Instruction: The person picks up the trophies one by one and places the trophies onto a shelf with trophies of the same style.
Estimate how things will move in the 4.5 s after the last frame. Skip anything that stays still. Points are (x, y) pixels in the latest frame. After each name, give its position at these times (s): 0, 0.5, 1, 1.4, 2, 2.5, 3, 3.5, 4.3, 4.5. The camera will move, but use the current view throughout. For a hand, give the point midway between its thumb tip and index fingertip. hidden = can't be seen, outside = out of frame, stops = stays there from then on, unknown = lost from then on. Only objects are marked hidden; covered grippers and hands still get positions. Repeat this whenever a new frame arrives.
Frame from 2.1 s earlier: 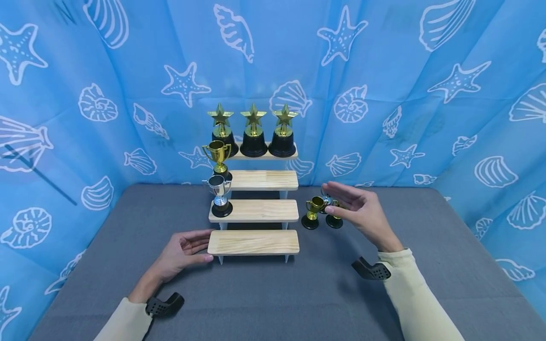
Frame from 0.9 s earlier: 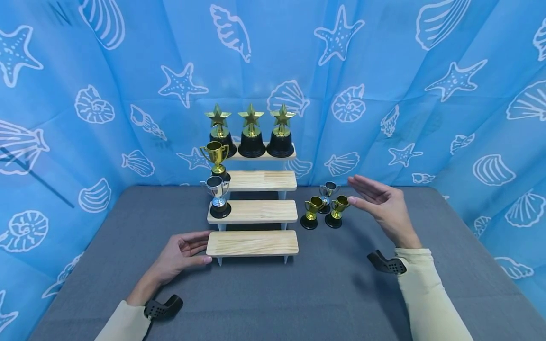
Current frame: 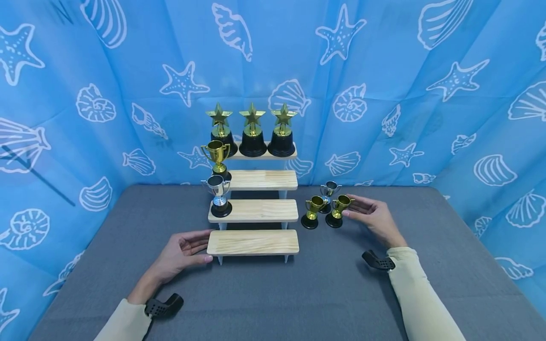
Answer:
right hand: (350, 204) (343, 212) (341, 213) (339, 214) (339, 216) (339, 215) (341, 212) (343, 208) (339, 208) (338, 207)

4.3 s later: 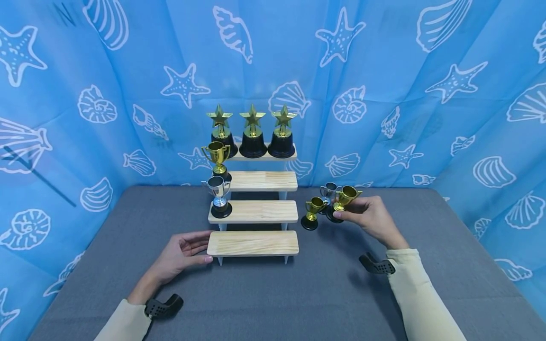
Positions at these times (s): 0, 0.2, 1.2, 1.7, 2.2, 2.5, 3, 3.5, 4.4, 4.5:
gold cup trophy: (340, 205) (340, 203) (316, 186) (297, 176) (281, 169) (273, 167) (264, 166) (260, 165) (255, 164) (255, 164)
right hand: (339, 209) (338, 208) (313, 191) (296, 183) (280, 176) (272, 175) (263, 176) (259, 174) (254, 172) (254, 172)

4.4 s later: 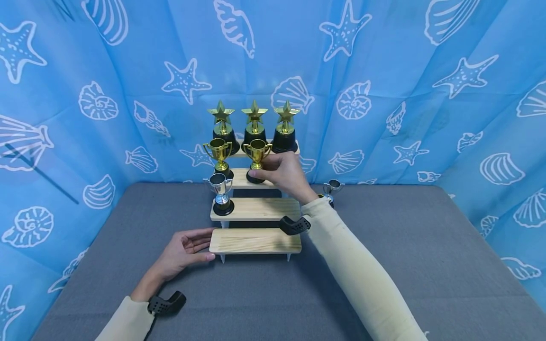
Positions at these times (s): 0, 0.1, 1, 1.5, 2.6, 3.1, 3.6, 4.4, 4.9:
right hand: (256, 169) (256, 169) (255, 171) (256, 170) (269, 170) (286, 175) (307, 183) (326, 193) (323, 199)

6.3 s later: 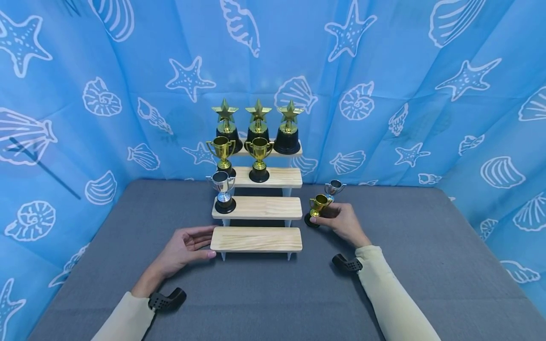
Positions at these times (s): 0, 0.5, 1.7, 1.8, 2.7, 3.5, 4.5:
gold cup trophy: (316, 211) (316, 211) (319, 204) (320, 203) (326, 193) (328, 190) (311, 168)
right hand: (319, 215) (318, 217) (321, 209) (321, 207) (324, 196) (325, 191) (310, 172)

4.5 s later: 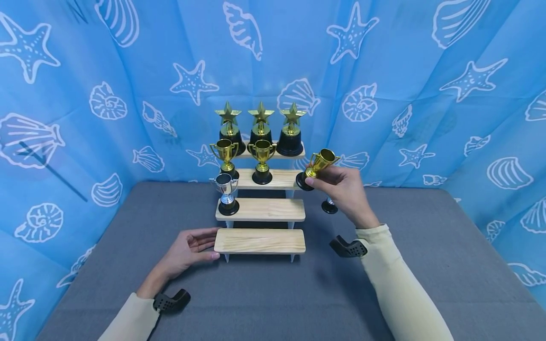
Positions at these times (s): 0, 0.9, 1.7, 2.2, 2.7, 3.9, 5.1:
gold cup trophy: (313, 170) (300, 165) (296, 164) stops
right hand: (312, 174) (299, 170) (297, 169) (295, 169) (296, 169) (315, 175) (349, 175)

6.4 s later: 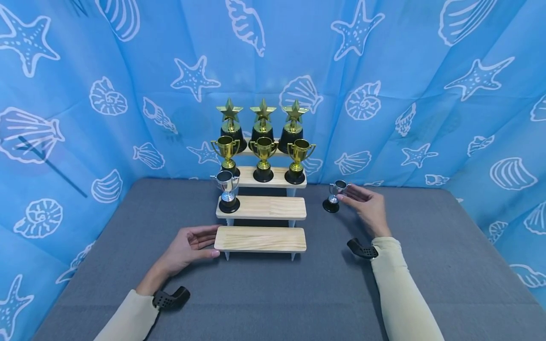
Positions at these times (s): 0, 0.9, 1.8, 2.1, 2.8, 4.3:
silver cup trophy: (334, 197) (334, 196) (335, 197) (335, 197) (335, 195) (335, 175)
right hand: (349, 189) (338, 197) (336, 201) (337, 201) (337, 197) (333, 179)

